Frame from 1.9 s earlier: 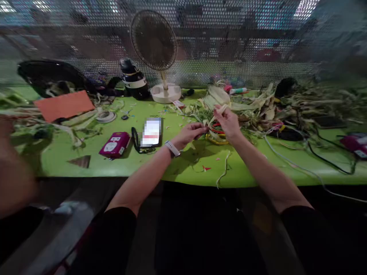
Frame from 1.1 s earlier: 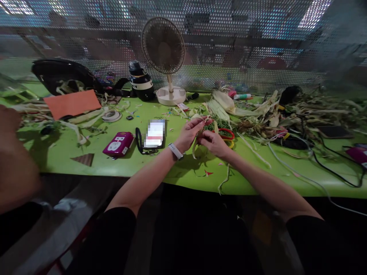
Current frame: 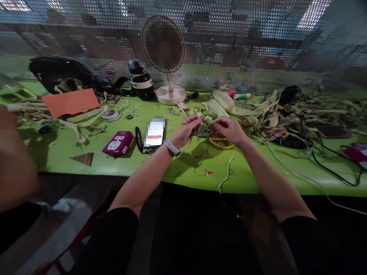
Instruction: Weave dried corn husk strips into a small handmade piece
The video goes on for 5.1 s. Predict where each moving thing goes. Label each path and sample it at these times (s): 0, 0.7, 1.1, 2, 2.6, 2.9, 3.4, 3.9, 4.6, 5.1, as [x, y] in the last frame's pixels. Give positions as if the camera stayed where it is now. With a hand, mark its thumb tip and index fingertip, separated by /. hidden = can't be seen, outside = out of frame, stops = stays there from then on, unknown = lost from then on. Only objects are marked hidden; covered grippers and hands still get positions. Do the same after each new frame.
woven corn husk piece: [206, 121] [206, 131] [208, 126] [209, 130] [210, 126] [211, 127] [210, 126] [209, 127] [213, 131] [210, 129]
left hand: [205, 118]/[201, 124] [213, 138]/[206, 143] [209, 131]/[208, 134] [212, 134]/[208, 132] [210, 126]/[210, 127] [212, 129]/[210, 127] [211, 127]/[208, 130] [210, 124]/[206, 128] [214, 130]/[207, 137] [207, 121]/[203, 127]
right hand: [210, 125]/[213, 128] [212, 123]/[214, 126] [218, 118]/[219, 122] [208, 128]/[212, 133] [211, 123]/[213, 129] [213, 122]/[215, 128] [214, 120]/[212, 123] [210, 129]/[211, 130] [209, 125]/[212, 128] [211, 123]/[215, 129]

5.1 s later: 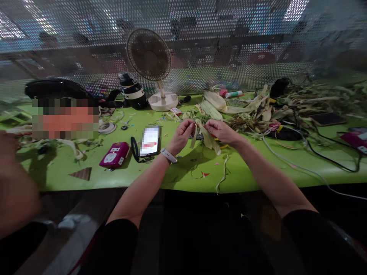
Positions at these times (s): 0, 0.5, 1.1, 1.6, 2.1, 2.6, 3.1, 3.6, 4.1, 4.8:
woven corn husk piece: [202, 131] [201, 133] [200, 135] [203, 136] [208, 140] [199, 134] [197, 132] [201, 134] [199, 133] [205, 137]
left hand: [197, 124]/[195, 130] [199, 125]/[197, 131] [200, 126]/[197, 131] [200, 126]/[201, 131] [205, 136]/[203, 139] [193, 122]/[194, 122] [194, 123]/[193, 122] [197, 125]/[198, 125] [197, 124]/[196, 124] [207, 133]/[205, 135]
right hand: [202, 126]/[208, 131] [200, 130]/[204, 134] [203, 127]/[201, 123] [204, 125]/[204, 126] [202, 128]/[201, 129] [198, 134]/[205, 134] [198, 138]/[202, 141] [204, 124]/[207, 128] [200, 131]/[205, 133] [200, 126]/[204, 129]

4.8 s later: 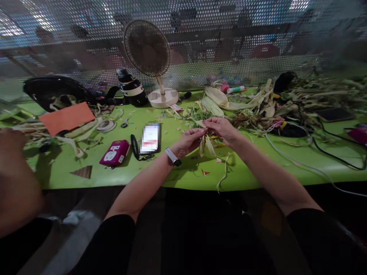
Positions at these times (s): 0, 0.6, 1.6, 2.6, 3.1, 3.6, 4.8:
woven corn husk piece: [205, 134] [204, 128] [201, 126] [201, 128] [202, 130] [206, 135] [203, 134]
left hand: [208, 131]/[206, 133] [203, 127]/[203, 124] [202, 127]/[199, 122] [204, 129]/[200, 121] [202, 127]/[197, 120] [209, 135]/[209, 134] [204, 137]/[202, 129]
right hand: [200, 123]/[205, 126] [218, 107]/[219, 115] [204, 134]/[206, 137] [204, 136]/[206, 141] [203, 140]/[205, 144] [202, 124]/[206, 135] [207, 131]/[209, 134]

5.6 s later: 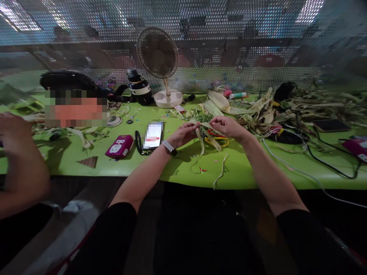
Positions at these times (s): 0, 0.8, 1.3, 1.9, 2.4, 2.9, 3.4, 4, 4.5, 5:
woven corn husk piece: [203, 130] [204, 135] [204, 137] [204, 129] [202, 127] [202, 129] [198, 127] [204, 131] [203, 134] [203, 130]
left hand: [200, 128]/[200, 125] [208, 140]/[202, 143] [210, 145]/[204, 148] [196, 119]/[193, 122] [202, 121]/[196, 131] [202, 121]/[198, 132] [202, 124]/[197, 132] [209, 134]/[198, 136] [209, 141]/[203, 141] [199, 121]/[199, 124]
right hand: [207, 125]/[211, 129] [200, 126]/[205, 132] [199, 128]/[204, 132] [202, 129]/[206, 129] [201, 131]/[205, 130] [205, 128]/[206, 125] [199, 134]/[201, 137] [202, 123]/[207, 132] [203, 126]/[205, 129] [207, 122]/[210, 129]

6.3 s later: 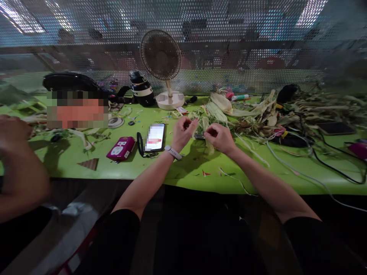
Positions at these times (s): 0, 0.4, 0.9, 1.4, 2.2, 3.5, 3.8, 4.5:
left hand: [199, 120]/[193, 128] [203, 124]/[200, 128] [202, 126]/[196, 132] [203, 127]/[200, 130] [206, 126]/[203, 127] [204, 125]/[199, 132] [207, 127]/[201, 131] [207, 129]/[202, 133]
right hand: [206, 134]/[208, 136] [202, 137]/[203, 135] [205, 130]/[205, 132] [204, 132]/[204, 132] [207, 130]/[210, 133] [206, 130]/[205, 132] [207, 129]/[205, 130] [208, 126]/[209, 129]

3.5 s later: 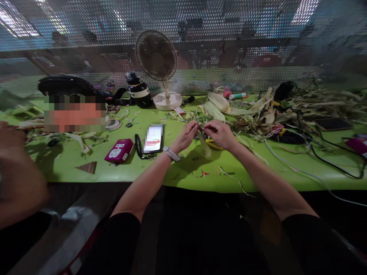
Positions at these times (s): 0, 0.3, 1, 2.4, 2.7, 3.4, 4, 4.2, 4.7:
woven corn husk piece: [202, 133] [200, 133] [199, 135] [202, 125] [195, 132] [209, 132] stops
left hand: [202, 124]/[197, 132] [205, 127]/[199, 131] [204, 128]/[200, 133] [199, 121]/[202, 126] [198, 123]/[202, 124] [205, 130]/[207, 135] [208, 135]/[206, 139] [207, 134]/[206, 140] [203, 134]/[207, 134]
right hand: [204, 130]/[203, 131] [205, 129]/[204, 130] [206, 126]/[207, 129] [206, 127]/[207, 125] [200, 136]/[192, 135] [207, 128]/[205, 127] stops

